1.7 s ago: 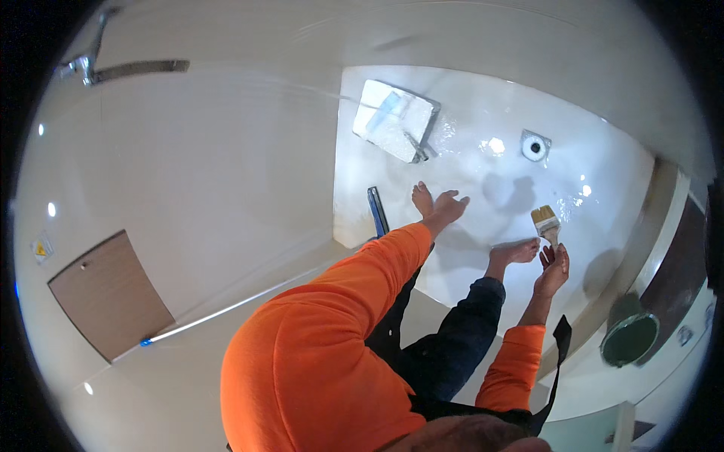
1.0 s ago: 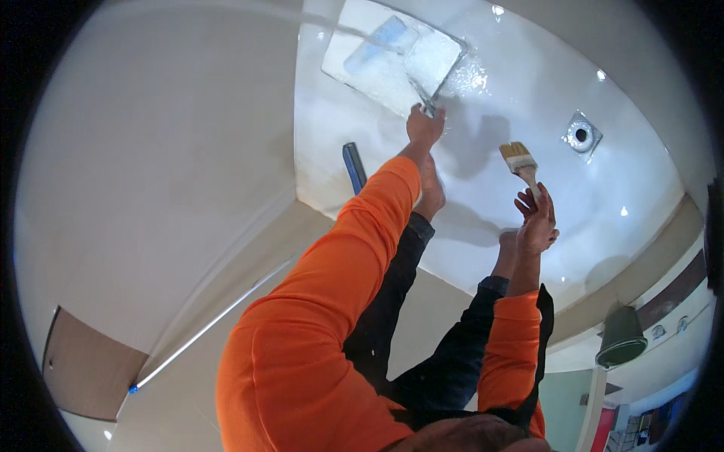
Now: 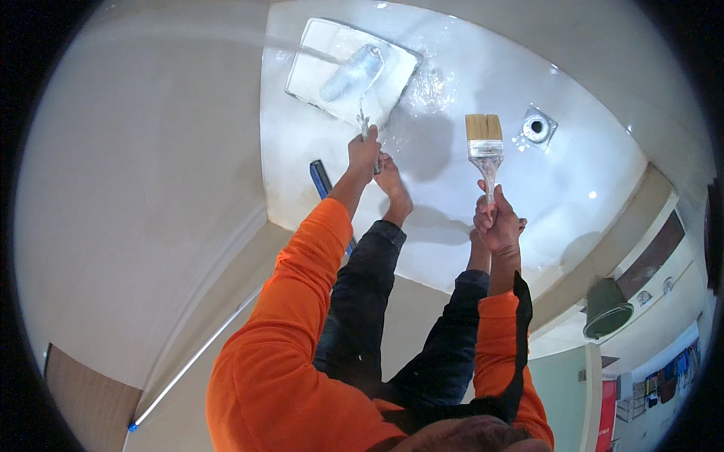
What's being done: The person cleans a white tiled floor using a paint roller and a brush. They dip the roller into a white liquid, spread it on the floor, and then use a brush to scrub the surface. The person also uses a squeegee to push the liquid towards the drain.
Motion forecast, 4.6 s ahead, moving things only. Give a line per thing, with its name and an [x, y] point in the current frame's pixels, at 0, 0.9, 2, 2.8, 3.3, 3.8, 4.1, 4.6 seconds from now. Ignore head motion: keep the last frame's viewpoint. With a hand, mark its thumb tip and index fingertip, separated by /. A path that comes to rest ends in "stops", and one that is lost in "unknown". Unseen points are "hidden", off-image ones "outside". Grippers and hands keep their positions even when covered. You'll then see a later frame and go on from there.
blue and white paint roller: [352, 75] [332, 94] [333, 116] [332, 117] [341, 111] [341, 110] [346, 108] [355, 119]
paint brush with tan bristles: [486, 155] [550, 222] [351, 82] [355, 79] [354, 59] [349, 64] [351, 61] [332, 63]
left hand: [375, 127]/[377, 138] [343, 142]/[348, 153] [357, 151]/[360, 163] [354, 158]/[358, 171] [356, 156]/[360, 168] stops
right hand: [503, 187]/[480, 183] [539, 242]/[535, 238] [369, 114]/[373, 98] [368, 108]/[378, 94] [363, 90]/[372, 74] [355, 91]/[360, 72] [350, 86]/[355, 66] [344, 87]/[350, 69]

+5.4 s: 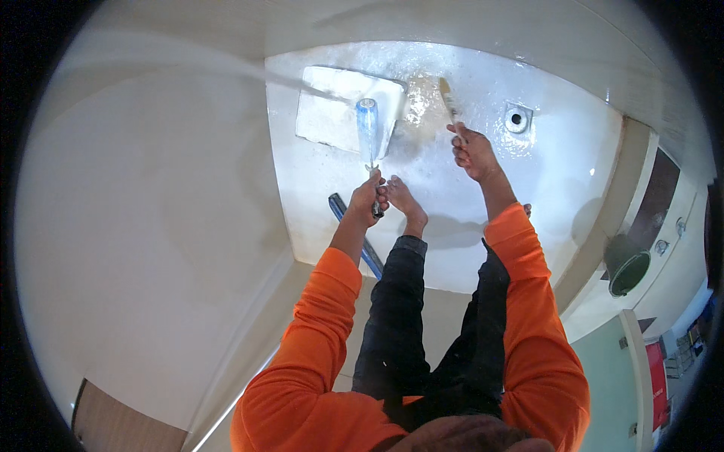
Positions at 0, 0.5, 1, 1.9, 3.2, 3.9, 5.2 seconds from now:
blue and white paint roller: [368, 130] [370, 131] [363, 142] [360, 143] [355, 130] [358, 128] [368, 129]
paint brush with tan bristles: [450, 105] [530, 123] [591, 183] hidden hidden hidden hidden
left hand: [376, 172]/[381, 181] [377, 172]/[381, 181] [367, 175]/[372, 185] [366, 174]/[371, 183] [369, 177]/[374, 186] [378, 180]/[384, 187] [382, 196]/[383, 200]
right hand: [459, 124]/[447, 128] [527, 157]/[515, 155] [578, 207]/[579, 202] [619, 275]/[615, 280] [553, 270]/[558, 266] [424, 181]/[429, 176] [365, 131]/[402, 124]

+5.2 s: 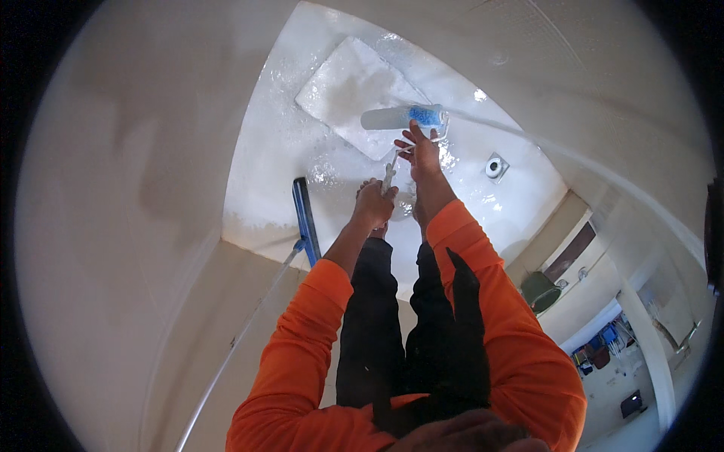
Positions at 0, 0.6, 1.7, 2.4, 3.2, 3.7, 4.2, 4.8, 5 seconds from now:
blue and white paint roller: [403, 119] [386, 122] [396, 116] [388, 122] [390, 125] [388, 127] [396, 119] [380, 111] [381, 109]
left hand: [393, 189]/[385, 191] [387, 183]/[381, 194] [391, 179]/[384, 187] [401, 187]/[397, 191] [407, 186]/[402, 192] [404, 186]/[399, 190] [406, 187]/[400, 190] [389, 180]/[381, 180] [387, 179]/[378, 178]
right hand: [412, 123]/[431, 129] [425, 164]/[421, 163] [451, 178]/[450, 167] [486, 131]/[478, 113] [511, 172]/[511, 164] [504, 154]/[502, 138] [502, 186]/[504, 177] [438, 160]/[434, 162] [430, 148]/[409, 159]

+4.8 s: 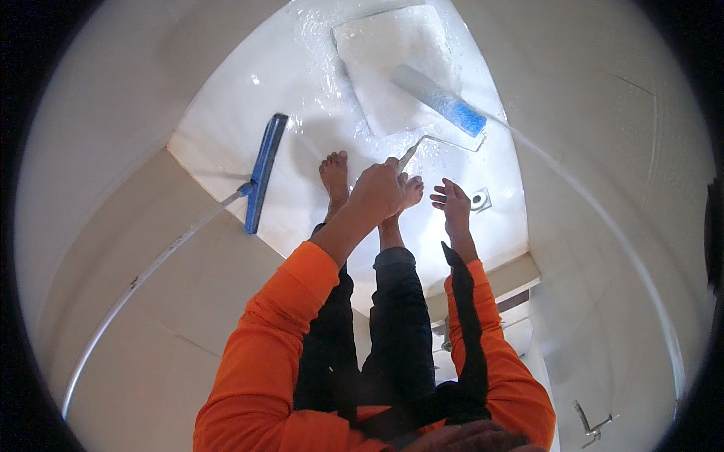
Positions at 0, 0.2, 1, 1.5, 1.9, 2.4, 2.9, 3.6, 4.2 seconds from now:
blue and white paint roller: [440, 101] [443, 100] [440, 96] [437, 84] [449, 103] [430, 76] [443, 78] [420, 83] [422, 97]
left hand: [404, 177]/[392, 171] [403, 175]/[391, 168] [388, 174]/[379, 160] [389, 147]/[373, 137] [394, 144]/[380, 151] [374, 121]/[363, 124] [385, 124]/[373, 129] [366, 134]/[355, 137] [363, 148]/[350, 154]
right hand: [451, 181]/[442, 180] [461, 168]/[428, 165] [430, 185]/[413, 183] [444, 263]/[434, 260] [461, 279]/[453, 274] [415, 309]/[407, 304] [413, 309]/[405, 304] [423, 297]/[416, 292] [427, 291]/[420, 287]

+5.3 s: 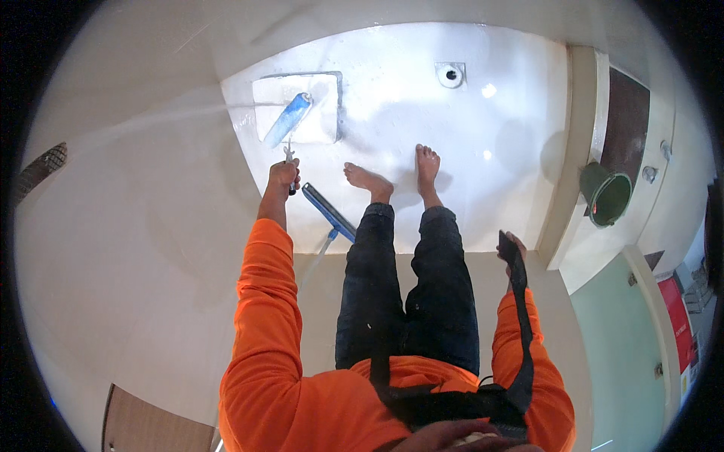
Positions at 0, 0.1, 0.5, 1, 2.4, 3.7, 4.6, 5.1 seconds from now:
blue and white paint roller: [288, 120] [292, 119] [287, 118] [289, 110] [275, 92] [289, 74] [309, 93] [288, 91]
left hand: [298, 160]/[298, 168] [300, 159]/[299, 166] [295, 157]/[294, 167] [302, 146]/[303, 156] [284, 123]/[292, 124] [320, 90]/[316, 90] [311, 108]/[318, 103] [304, 109]/[301, 112]
right hand: [509, 234]/[506, 234] [509, 236]/[507, 235] [510, 227]/[509, 228] [486, 133]/[487, 133] [290, 82]/[297, 87] [284, 88]/[296, 83] [303, 89]/[307, 95] [286, 79]/[290, 81]

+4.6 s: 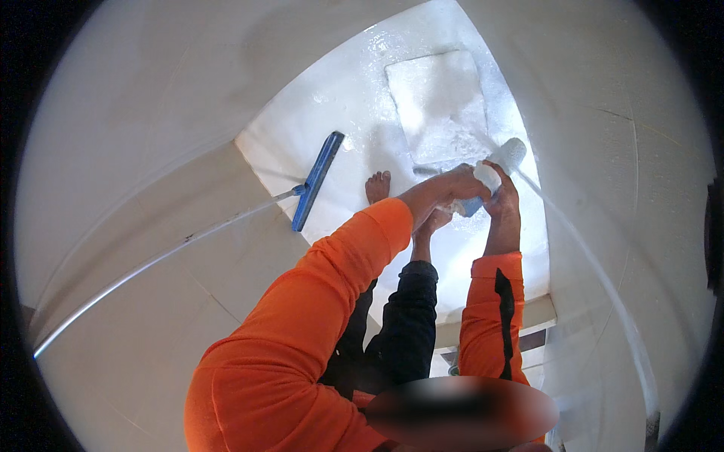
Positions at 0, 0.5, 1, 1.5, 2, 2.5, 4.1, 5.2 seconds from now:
blue and white paint roller: [490, 176] [484, 142] [487, 164] [470, 153] [495, 137] [495, 160] [464, 168] [489, 165]
left hand: [485, 199]/[481, 188] [477, 182]/[469, 171] [474, 184]/[470, 178] [455, 180]/[452, 166] [490, 147]/[482, 151] [502, 170]/[494, 171] [461, 195]/[456, 183] [502, 157]/[494, 156]
right hand: [489, 162]/[479, 159] [494, 132]/[484, 126] [509, 151]/[500, 142] [471, 134]/[483, 144] [493, 135]/[481, 136] [520, 133]/[506, 129] [473, 151]/[475, 146] [502, 146]/[498, 141]

